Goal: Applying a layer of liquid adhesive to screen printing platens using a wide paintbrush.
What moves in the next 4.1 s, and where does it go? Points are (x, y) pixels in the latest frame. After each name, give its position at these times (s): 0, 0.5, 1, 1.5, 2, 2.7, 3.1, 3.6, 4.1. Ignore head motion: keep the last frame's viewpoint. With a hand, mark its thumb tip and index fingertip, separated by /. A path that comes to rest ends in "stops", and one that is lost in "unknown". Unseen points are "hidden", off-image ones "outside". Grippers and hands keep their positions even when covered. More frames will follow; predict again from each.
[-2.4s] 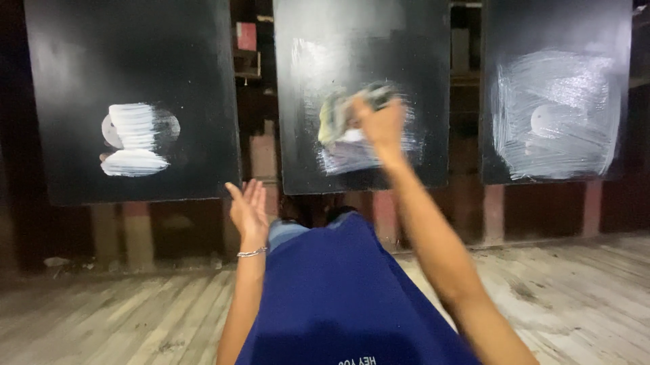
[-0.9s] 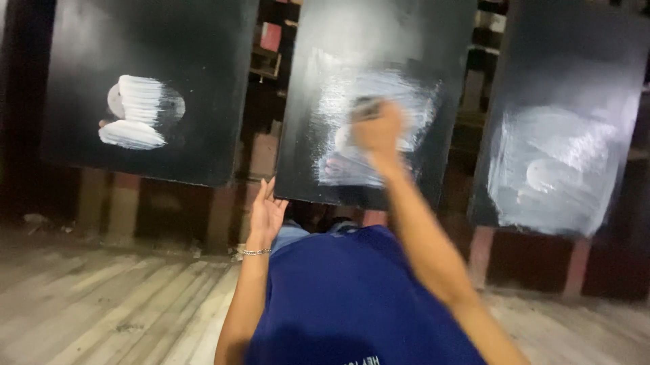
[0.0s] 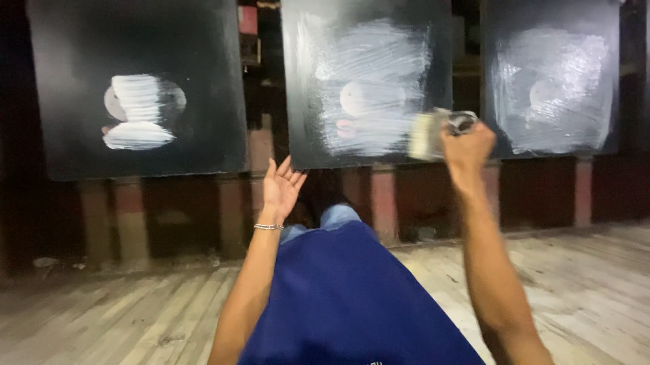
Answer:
wide paintbrush: (437, 133) (422, 96) (379, 45) (338, 42) (442, 76) (439, 146) (419, 131) (397, 121) (314, 62)
left hand: (270, 158)/(292, 154) (272, 157)/(293, 156) (271, 158)/(293, 159) (271, 164)/(291, 161) (271, 164)/(290, 158) (270, 164)/(287, 157) (269, 161)/(286, 161) (260, 157)/(292, 162) (256, 162)/(294, 163)
right hand: (447, 126)/(453, 126) (435, 88)/(438, 89) (394, 29)/(406, 30) (346, 22)/(351, 20) (455, 101)/(445, 92) (443, 174)/(445, 166) (417, 126)/(422, 128) (393, 118)/(395, 124) (319, 65)/(318, 64)

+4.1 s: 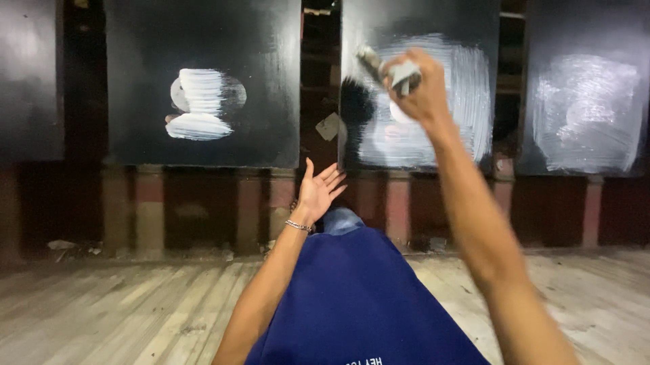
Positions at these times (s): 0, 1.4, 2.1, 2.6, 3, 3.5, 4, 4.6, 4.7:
wide paintbrush: (384, 69) (497, 47) (144, 48) (210, 108) (205, 88) (216, 35) (161, 19) (125, 7) (211, 27)
left hand: (306, 160)/(338, 164) (310, 155)/(335, 167) (104, 179)/(110, 170) (55, 164)/(45, 164) (56, 168)/(46, 168) (63, 166)/(49, 172) (53, 169)/(37, 181) (55, 172)/(41, 179) (56, 169)/(48, 170)
right hand: (388, 72)/(388, 71) (511, 35)/(510, 35) (136, 51)/(151, 53) (203, 109)/(210, 110) (205, 74)/(214, 79) (217, 15)/(246, 16) (163, 1)/outside outside (219, 6)/(229, 15)

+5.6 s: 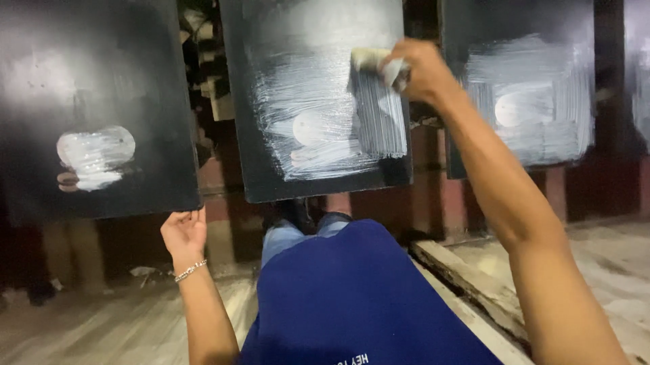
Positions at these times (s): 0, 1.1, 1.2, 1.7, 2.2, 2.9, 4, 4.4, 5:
wide paintbrush: (382, 65) (253, 173) (235, 174) (238, 143) (246, 107) (281, 187) (247, 96) (354, 31) (308, 47)
left hand: (188, 212)/(182, 211) (177, 214)/(170, 215) (177, 217)/(171, 216) (180, 216)/(174, 218) (197, 215)/(190, 217) (188, 218)/(183, 218) (192, 220)/(183, 218) (189, 220)/(180, 222) (139, 243)/(131, 229)
right hand: (384, 78)/(385, 73) (243, 174)/(248, 173) (233, 166)/(242, 173) (250, 167)/(239, 155) (255, 108)/(246, 96) (286, 181)/(287, 182) (240, 86)/(246, 90) (348, 40)/(356, 37) (321, 27)/(335, 33)

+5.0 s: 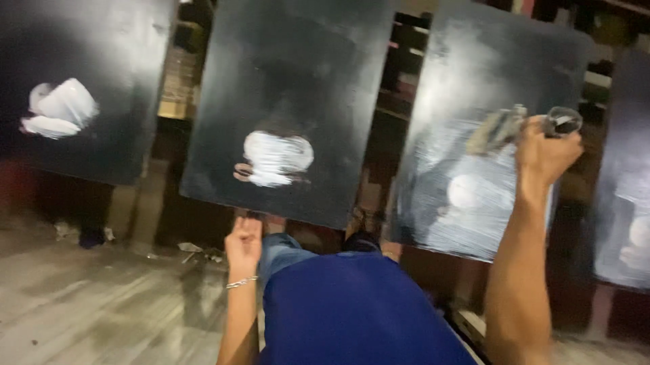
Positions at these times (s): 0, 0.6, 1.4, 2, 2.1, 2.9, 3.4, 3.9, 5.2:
wide paintbrush: (513, 128) (204, 129) (250, 145) (212, 67) (200, 72) (329, 103) (261, 157) (184, 179) (314, 108)
left hand: (250, 234)/(242, 217) (118, 200)/(114, 181) (118, 190)/(107, 189) (112, 193)/(102, 195) (111, 193)/(100, 196) (108, 192)/(96, 195) (108, 189)/(97, 192) (102, 191)/(93, 194) (107, 194)/(96, 197)
right hand: (542, 119)/(549, 127) (214, 122)/(221, 131) (252, 141)/(250, 147) (198, 54)/(202, 67) (203, 60)/(205, 64) (338, 87)/(343, 97) (270, 157)/(286, 154) (181, 175)/(192, 183) (333, 98)/(335, 102)

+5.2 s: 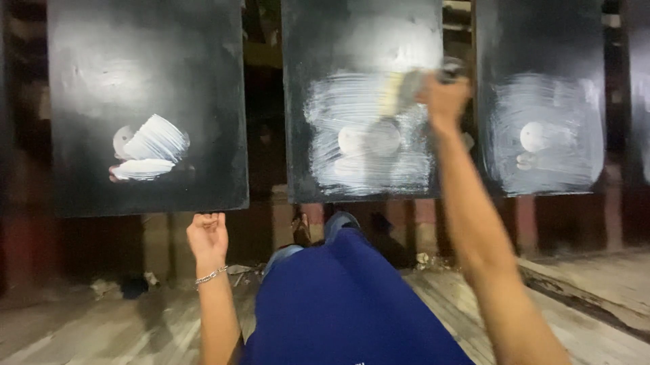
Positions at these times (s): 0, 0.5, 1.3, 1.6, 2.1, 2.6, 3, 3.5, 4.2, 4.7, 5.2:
wide paintbrush: (411, 88) (439, 136) (441, 191) (439, 167) (357, 167) (295, 141) (313, 130) (356, 168) (407, 96) (208, 68) (35, 157)
left hand: (213, 223)/(203, 228) (210, 225)/(199, 220) (209, 224)/(198, 209) (209, 223)/(203, 209) (210, 225)/(211, 201) (212, 228)/(212, 204) (211, 226)/(207, 222) (215, 228)/(210, 205) (211, 219)/(199, 216) (173, 235)/(163, 220) (7, 244)/outside
right hand: (432, 74)/(434, 77) (452, 148)/(442, 147) (450, 210)/(442, 206) (428, 177)/(436, 173) (348, 167)/(356, 174) (298, 132)/(304, 138) (324, 153)/(318, 143) (368, 165)/(378, 164) (422, 83)/(446, 89) (216, 54)/(223, 65) (27, 155)/(33, 151)

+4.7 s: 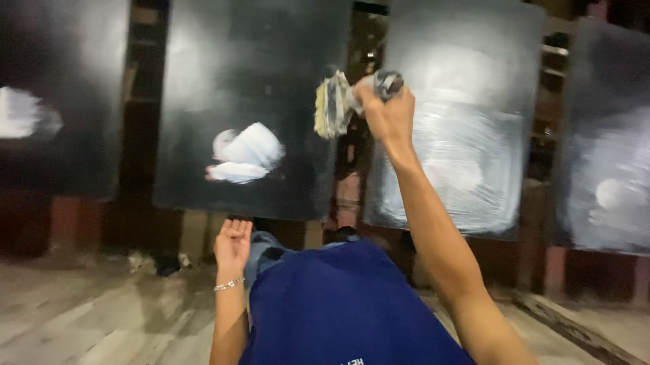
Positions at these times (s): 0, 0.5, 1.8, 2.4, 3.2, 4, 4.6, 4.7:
wide paintbrush: (345, 100) (167, 156) (294, 92) (272, 90) (167, 180) (248, 94) (246, 57) (184, 56)
left hand: (241, 233)/(231, 216) (93, 218)/(85, 195) (87, 194)/(69, 202) (97, 198)/(82, 197) (76, 189)/(78, 188) (91, 186)/(78, 186) (86, 191)/(75, 193) (81, 190)/(76, 190)
right hand: (358, 90)/(358, 99) (160, 153)/(165, 150) (297, 76)/(300, 70) (262, 90)/(266, 101) (168, 179)/(184, 182) (239, 96)/(244, 103) (230, 30)/(237, 55) (171, 40)/(179, 42)

